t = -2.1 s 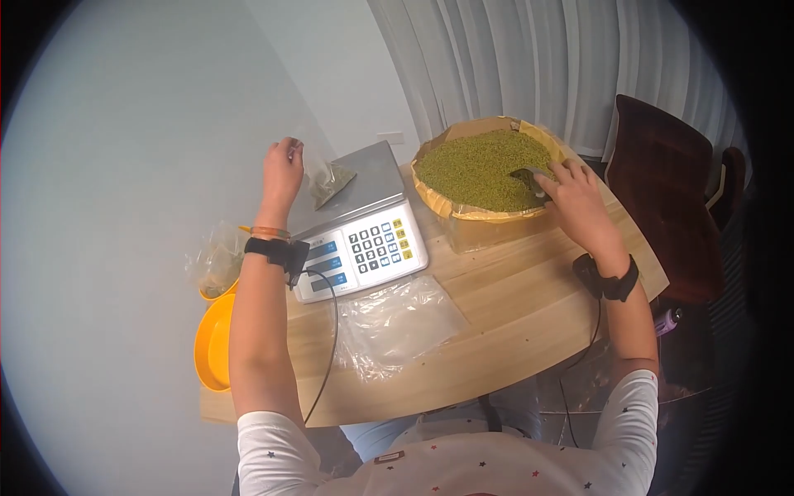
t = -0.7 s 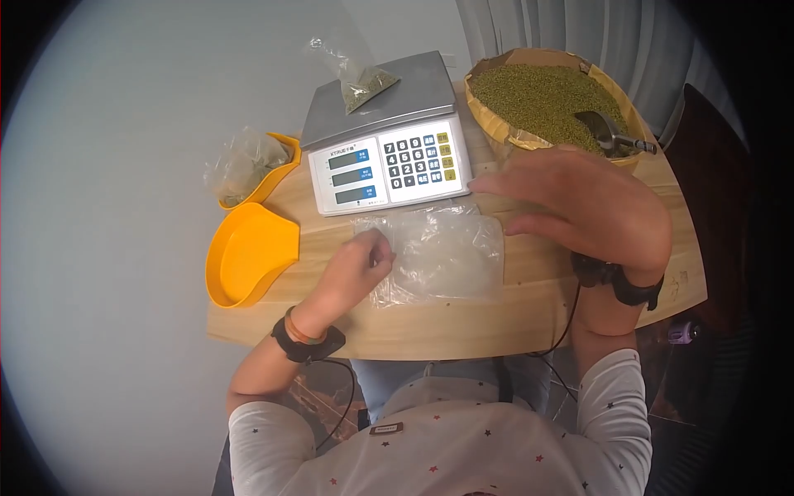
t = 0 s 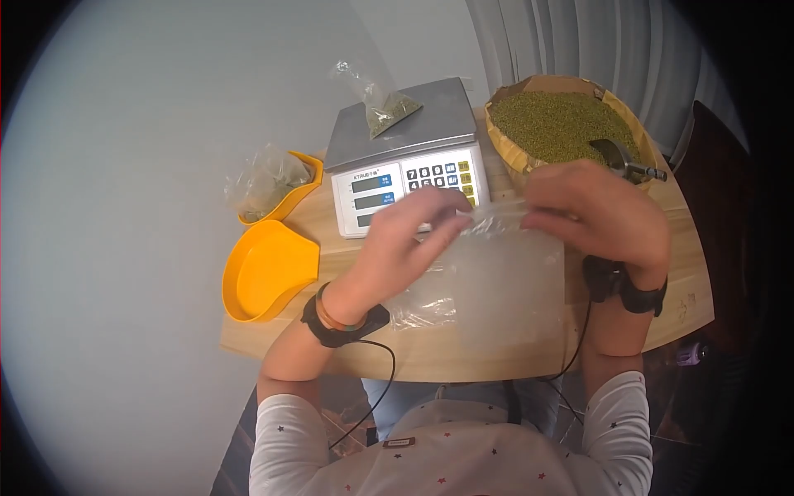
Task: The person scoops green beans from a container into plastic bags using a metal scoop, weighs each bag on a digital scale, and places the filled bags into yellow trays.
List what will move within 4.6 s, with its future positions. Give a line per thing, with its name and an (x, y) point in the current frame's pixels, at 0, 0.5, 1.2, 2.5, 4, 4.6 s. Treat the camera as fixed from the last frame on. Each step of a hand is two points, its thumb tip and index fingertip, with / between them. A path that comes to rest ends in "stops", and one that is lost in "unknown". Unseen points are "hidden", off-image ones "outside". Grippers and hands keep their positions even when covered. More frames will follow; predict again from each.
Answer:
metal scoop: (617, 159) (617, 159) (617, 159) (617, 159) (619, 153) (574, 153)
clear plastic bag of green beans: (386, 109) (387, 107) (323, 121) (238, 256) stops
clear plastic zip bag: (509, 279) (539, 247) (539, 235) (508, 245) (450, 238) (462, 248)
left hand: (462, 223)/(458, 209) (380, 93)/(348, 94) (304, 106)/(312, 115) (220, 214)/(193, 206) (428, 193)/(428, 186) (452, 210)/(452, 204)
right hand: (532, 227)/(542, 212) (590, 208)/(608, 199) (576, 195)/(597, 184) (536, 209)/(552, 199) (647, 154)/(644, 148) (593, 165)/(595, 160)

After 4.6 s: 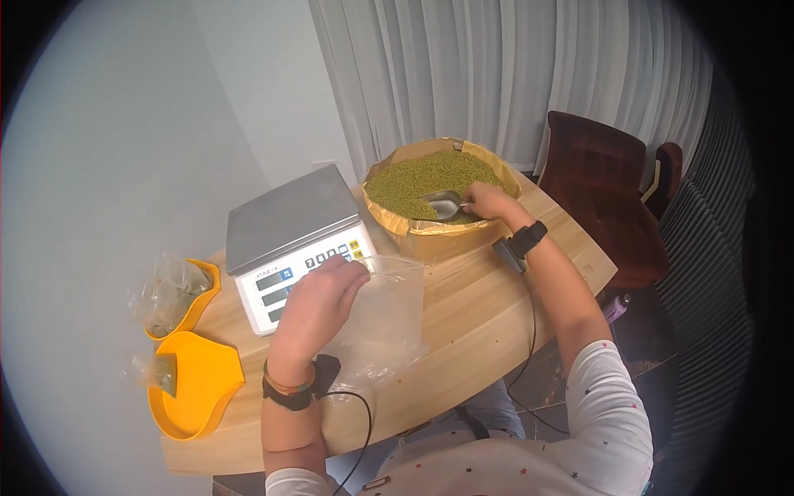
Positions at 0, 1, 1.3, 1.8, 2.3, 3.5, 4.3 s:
metal scoop: (445, 205) (441, 192) (420, 223) (416, 218) (446, 199) (438, 188) (405, 244)
right hand: (464, 208)/(464, 204) (477, 194)/(472, 189) (458, 211)/(448, 199) (458, 200)/(445, 192) (475, 191)/(467, 185) (473, 192)/(468, 186) (447, 223)/(433, 215)

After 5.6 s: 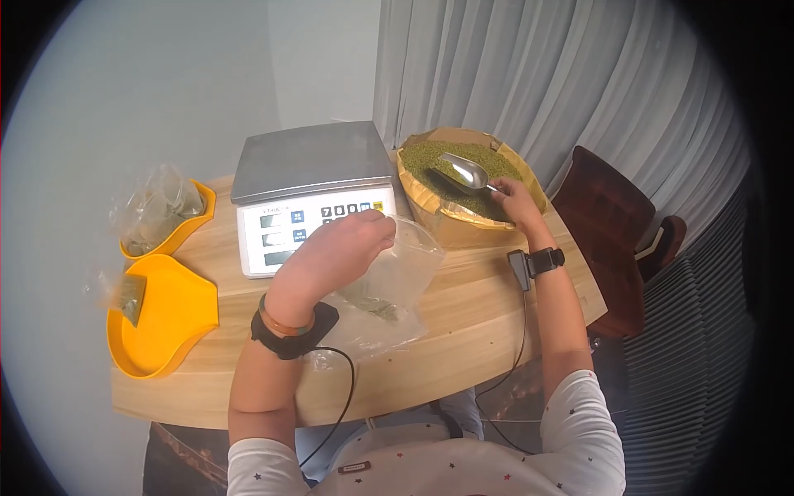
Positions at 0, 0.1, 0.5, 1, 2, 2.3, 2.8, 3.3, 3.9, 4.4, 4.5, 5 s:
metal scoop: (463, 172) (462, 170) (463, 171) (434, 221) (454, 193) (454, 190) (463, 166) (460, 192) (437, 225) (484, 176) (476, 187) (453, 190)
right hand: (490, 194)/(487, 188) (491, 193)/(487, 187) (501, 189)/(494, 179) (492, 215)/(479, 203) (489, 201)/(479, 192) (486, 202)/(479, 195) (491, 192)/(486, 184) (507, 199)/(498, 189) (502, 218)/(483, 205) (522, 185)/(512, 176) (510, 192)/(501, 184) (481, 203)/(475, 194)

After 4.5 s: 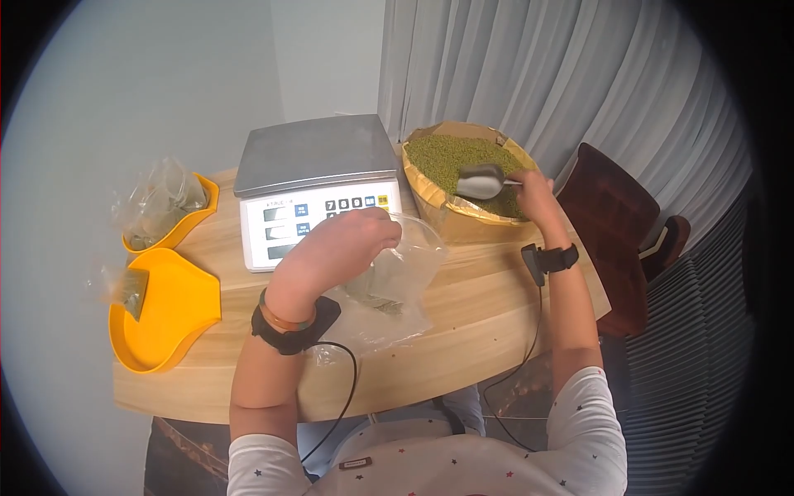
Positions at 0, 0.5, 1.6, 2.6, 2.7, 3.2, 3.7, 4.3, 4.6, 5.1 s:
metal scoop: (481, 182) (459, 185) (447, 213) (466, 184) (462, 183) (468, 170) (468, 168) (440, 217) (430, 224) (500, 170)
right hand: (516, 188)/(507, 179) (486, 198)/(480, 189) (501, 208)/(488, 195) (499, 194)/(489, 182) (493, 195)/(482, 184) (493, 191)/(489, 182) (502, 189)/(497, 181) (491, 210)/(480, 198) (483, 215)/(469, 202) (541, 180)/(531, 170)

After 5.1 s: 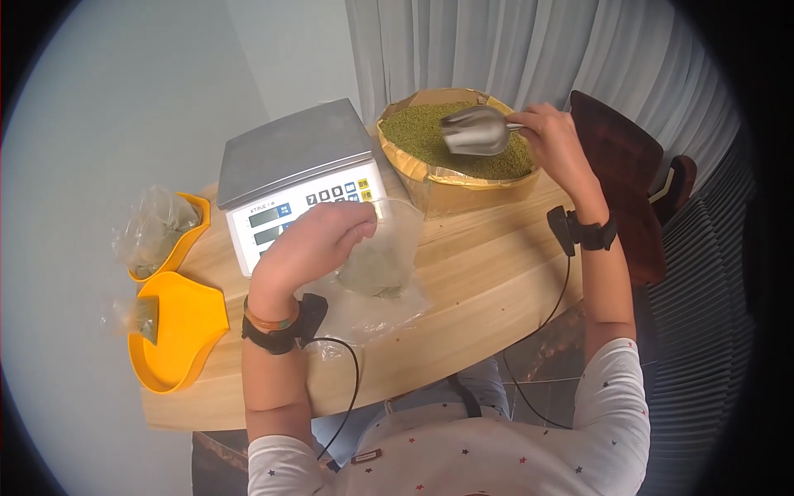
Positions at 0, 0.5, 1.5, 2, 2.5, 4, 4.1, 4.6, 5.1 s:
metal scoop: (476, 131) (507, 161) (506, 167) stops
clear plastic zip bag: (377, 253) (363, 224) (268, 138) (268, 138) (268, 138) (194, 202) (164, 236) (139, 323) (131, 335)
clear plastic zip bag: hidden (379, 296) (379, 296) (379, 296) (370, 280) (436, 195) (438, 193) (434, 206) (419, 233)
left hand: (370, 228)/(362, 229) (345, 181)/(344, 185) (253, 115)/(250, 96) (314, 286)/(288, 290) (328, 265)/(320, 260) (188, 184)/(191, 204) (158, 219)/(162, 240) (141, 298)/(145, 299) (170, 252)/(150, 221)
right hand: (523, 134)/(511, 126) (533, 164)/(525, 159) (432, 235)/(408, 207) (412, 234)/(392, 212) (388, 233)/(367, 206) (486, 157)/(502, 150) (488, 155)/(505, 148) (474, 168)/(490, 156) (446, 188)/(455, 174)

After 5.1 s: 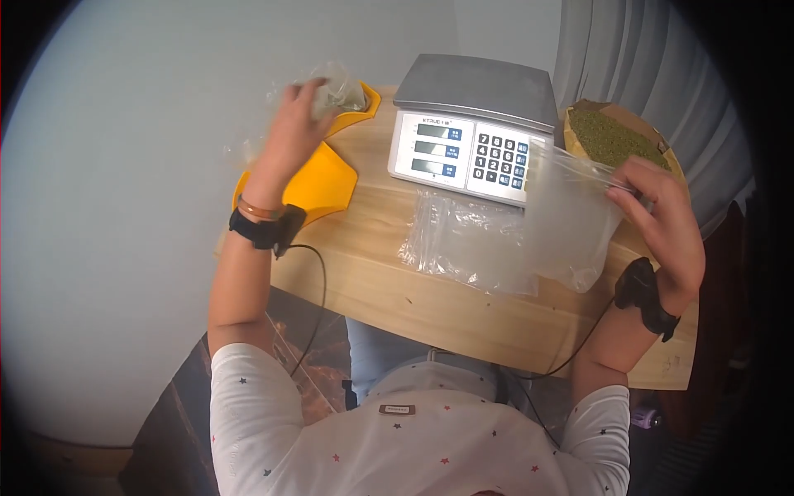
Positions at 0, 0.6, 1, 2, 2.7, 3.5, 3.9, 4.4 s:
metal scoop: (657, 220) (657, 220) (662, 219) (674, 216) (655, 193) (643, 180) (598, 198) (665, 173)
clear plastic zip bag: (571, 217) (578, 215) (566, 167) (558, 215) (553, 222) (543, 231) (529, 237) (532, 224)
left hand: (332, 115)/(326, 81) (545, 171)/(540, 163) (537, 165)/(538, 159) (513, 179)/(519, 170) (531, 205)/(521, 194) (542, 212)/(540, 204) (542, 213)/(540, 204) (533, 199)/(534, 186)
right hand: (612, 193)/(624, 187) (607, 182)/(612, 181) (657, 181)/(659, 141) (698, 228)/(697, 220) (675, 215)/(675, 221) (676, 207)/(670, 206) (646, 211)/(646, 196) (698, 198)/(695, 188)

